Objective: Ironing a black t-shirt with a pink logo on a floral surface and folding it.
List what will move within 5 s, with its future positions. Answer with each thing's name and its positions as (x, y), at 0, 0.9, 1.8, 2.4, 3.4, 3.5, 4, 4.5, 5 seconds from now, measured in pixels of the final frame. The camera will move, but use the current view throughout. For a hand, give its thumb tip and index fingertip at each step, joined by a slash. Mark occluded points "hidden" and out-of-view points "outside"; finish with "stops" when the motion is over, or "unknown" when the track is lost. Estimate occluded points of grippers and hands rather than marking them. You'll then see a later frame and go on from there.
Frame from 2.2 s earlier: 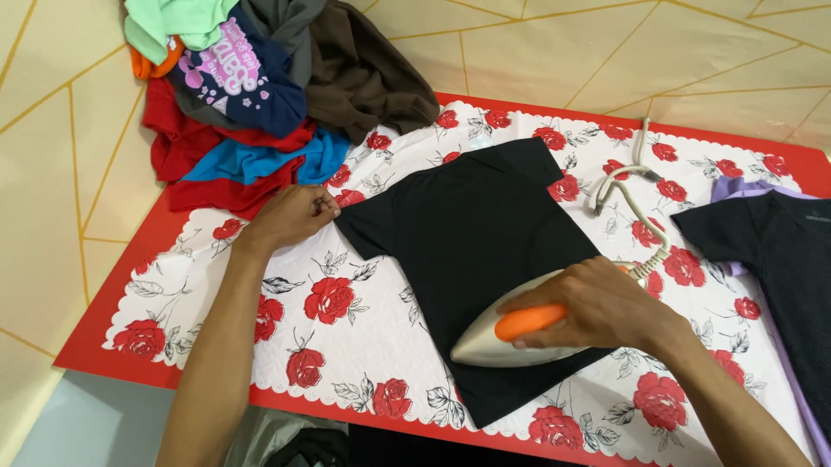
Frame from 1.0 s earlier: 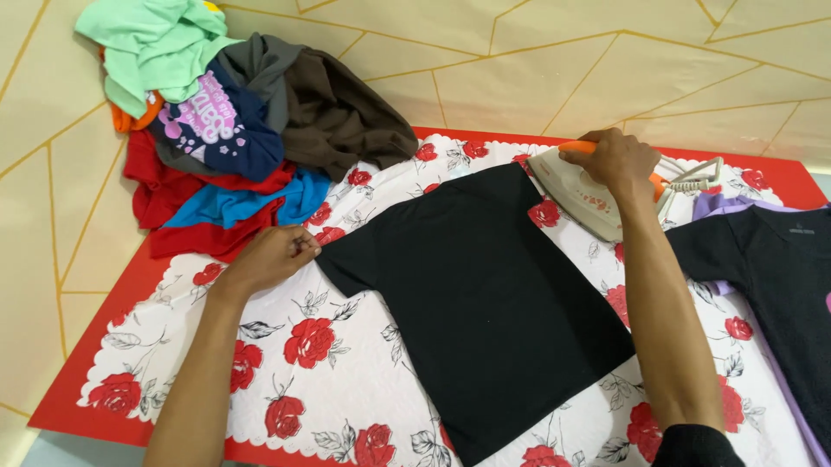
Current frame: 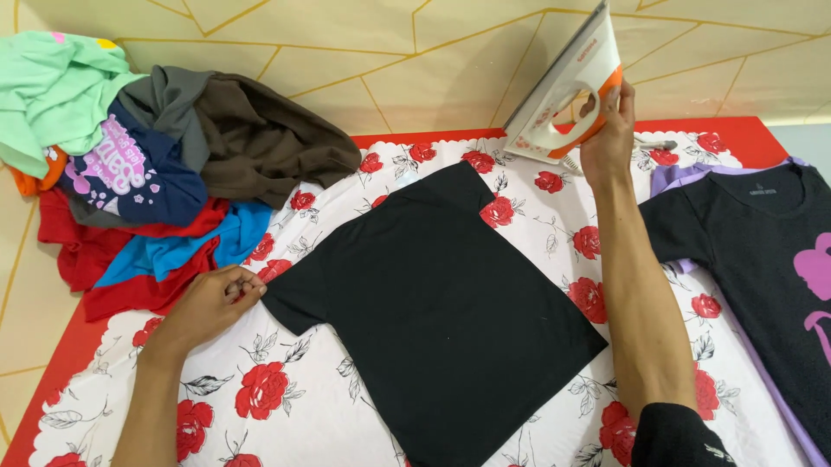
small black t-shirt with pink logo: (441, 311) (441, 311) (421, 335) (431, 335) (462, 131) (465, 118) (464, 301) (456, 295) (464, 295)
left hand: (263, 292)/(263, 294) (273, 290)/(267, 284) (285, 308)/(268, 318) (365, 233)/(360, 234) (312, 30)/(316, 15) (293, 54)/(280, 44) (331, 358)/(357, 351) (364, 305)/(372, 281) (433, 351)/(458, 306)
right hand: (612, 83)/(605, 81) (643, 29)/(635, 27) (504, 286)/(500, 256) (539, 286)/(541, 278) (611, 110)/(633, 99) (640, 128)/(663, 118) (561, 230)/(546, 216) (542, 227)/(537, 210) (559, 236)/(531, 207)

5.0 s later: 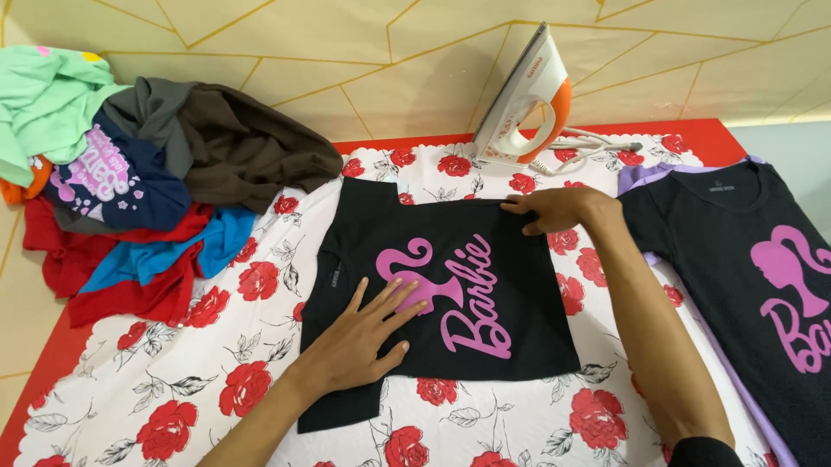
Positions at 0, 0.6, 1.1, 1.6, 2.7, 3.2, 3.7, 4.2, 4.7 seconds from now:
white iron with orange handle: (526, 101) (526, 101) (521, 108) (496, 212) (503, 213) (507, 226) (477, 222) (480, 228) (471, 272)
left hand: (408, 344)/(430, 301) (386, 334)/(382, 271) (365, 310)/(350, 257) (367, 312)/(347, 261) (357, 304)/(341, 263) (352, 300)/(340, 263) stops
right hand: (529, 234)/(503, 207) (545, 144)/(586, 98) (544, 117)/(537, 118) (481, 191)/(490, 177) (472, 200)/(485, 187) (482, 218)/(490, 204) (453, 212)/(463, 196) (451, 212)/(464, 198) (440, 264)/(443, 247)

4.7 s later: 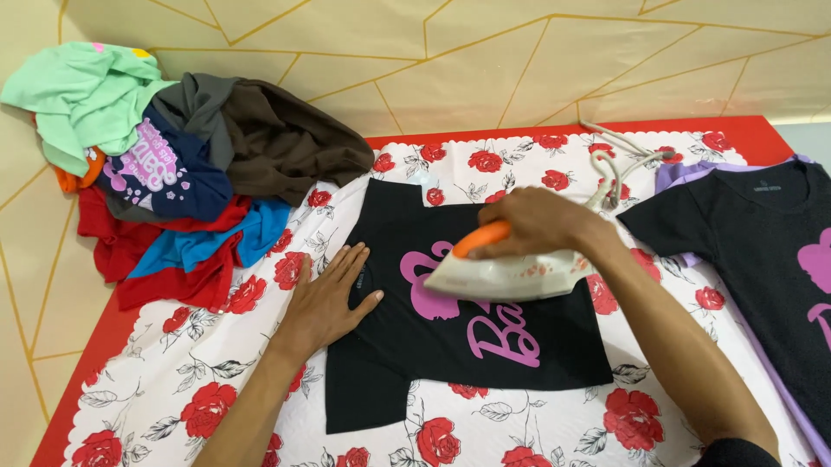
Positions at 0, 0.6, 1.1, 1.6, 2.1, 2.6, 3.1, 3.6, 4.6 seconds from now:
white iron with orange handle: (504, 266) (510, 252) (490, 254) (468, 273) (502, 224) (556, 209) (544, 210) (521, 263) (463, 298)
left hand: (380, 292)/(368, 252) (378, 289)/(366, 251) (367, 281)/(364, 253) (363, 281)/(364, 253) (358, 283)/(359, 255) (358, 282)/(358, 254) (359, 283)/(359, 253) (360, 284)/(361, 252) (349, 282)/(358, 251)
right hand: (474, 257)/(476, 240) (475, 238)/(495, 227) (452, 235)/(468, 215) (439, 268)/(435, 246) (470, 205)/(480, 188) (526, 188)/(532, 171) (515, 193)/(520, 176) (480, 236)/(481, 214) (433, 267)/(432, 248)

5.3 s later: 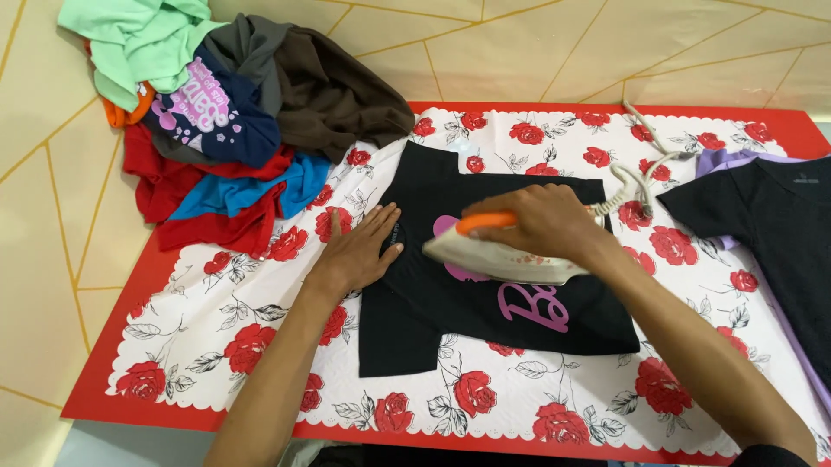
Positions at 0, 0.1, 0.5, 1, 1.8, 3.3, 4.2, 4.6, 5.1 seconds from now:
white iron with orange handle: (500, 250) (498, 244) (493, 251) (513, 274) (592, 317) (607, 201) (551, 229) (547, 222) (473, 216)
left hand: (401, 241)/(397, 210) (401, 242)/(397, 210) (399, 241)/(397, 210) (399, 243)/(397, 212) (401, 242)/(398, 212) (400, 248)/(397, 215) (400, 248)/(392, 212) (395, 252)/(376, 207) (387, 239)/(376, 210)
right hand: (470, 233)/(468, 215) (469, 224)/(466, 206) (458, 237)/(454, 219) (485, 265)/(475, 244) (570, 311)/(553, 288) (578, 167)/(581, 157) (520, 212)/(511, 194) (517, 196)/(518, 181) (439, 190)/(439, 175)

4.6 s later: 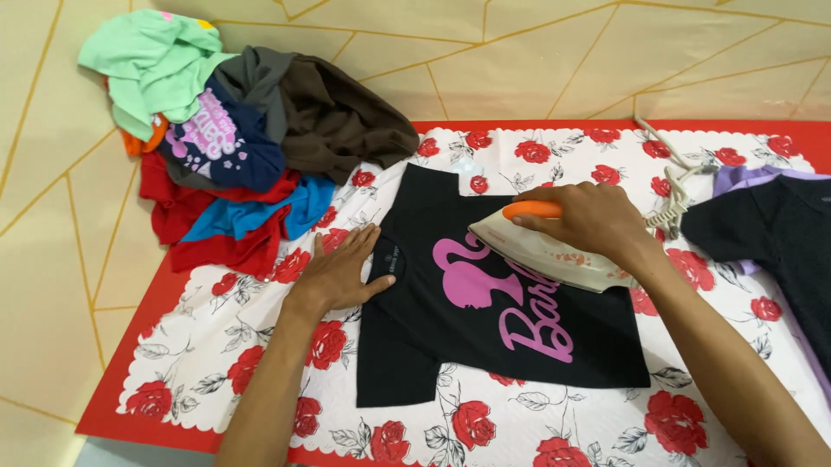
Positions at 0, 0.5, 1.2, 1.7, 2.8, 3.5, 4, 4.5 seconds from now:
white iron with orange handle: (548, 246) (472, 241) (459, 235) (491, 263) (575, 285) (600, 263) (565, 244) (580, 215)
left hand: (395, 274)/(378, 228) (387, 261)/(378, 231) (378, 257)/(377, 230) (391, 268)/(377, 229) (423, 239)/(427, 216) (438, 214)/(440, 183) stops
right hand: (516, 221)/(519, 205) (436, 215)/(438, 199) (423, 212)/(428, 197) (451, 251)/(446, 231) (541, 269)/(527, 244) (568, 235)/(564, 217) (533, 219)/(530, 199) (551, 181)/(553, 166)

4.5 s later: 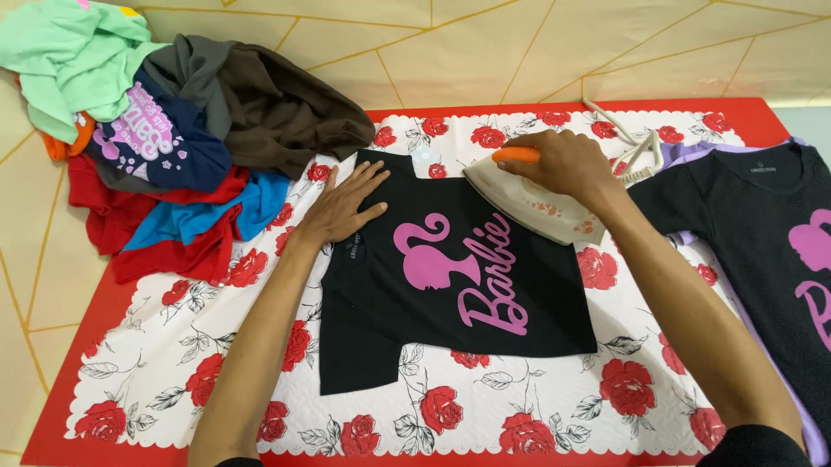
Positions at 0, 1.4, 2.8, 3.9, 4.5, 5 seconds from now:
white iron with orange handle: (532, 197) (479, 289) (430, 301) (401, 311) (463, 334) (561, 333)
left hand: (390, 204)/(391, 172) (351, 392)/(361, 346) (341, 409)/(344, 381) stops
right hand: (503, 166)/(505, 151) (437, 270)/(431, 250) (394, 294)/(386, 270) (361, 310)/(355, 280) (427, 335)/(419, 301) (533, 334)/(519, 301)

